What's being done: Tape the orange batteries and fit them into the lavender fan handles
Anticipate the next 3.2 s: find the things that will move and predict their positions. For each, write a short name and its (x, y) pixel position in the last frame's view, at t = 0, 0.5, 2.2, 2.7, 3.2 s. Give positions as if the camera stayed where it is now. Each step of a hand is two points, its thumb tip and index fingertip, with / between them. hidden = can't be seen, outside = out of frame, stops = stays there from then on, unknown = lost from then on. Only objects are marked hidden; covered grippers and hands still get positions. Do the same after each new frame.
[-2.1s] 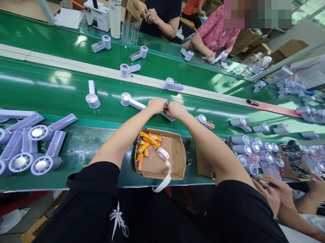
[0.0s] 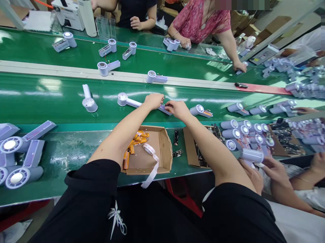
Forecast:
lavender fan with open handle: (162, 108) (161, 106) (178, 101) stops
lavender fan housing: (89, 101) (89, 101) (115, 93) (74, 141) (75, 157)
lavender fan housing: (126, 101) (126, 101) (127, 101) (91, 145) (93, 149)
left hand: (160, 102)/(161, 102) (162, 102)/(163, 102) (121, 108)/(119, 93) (84, 154)/(78, 140) (124, 158)/(134, 148)

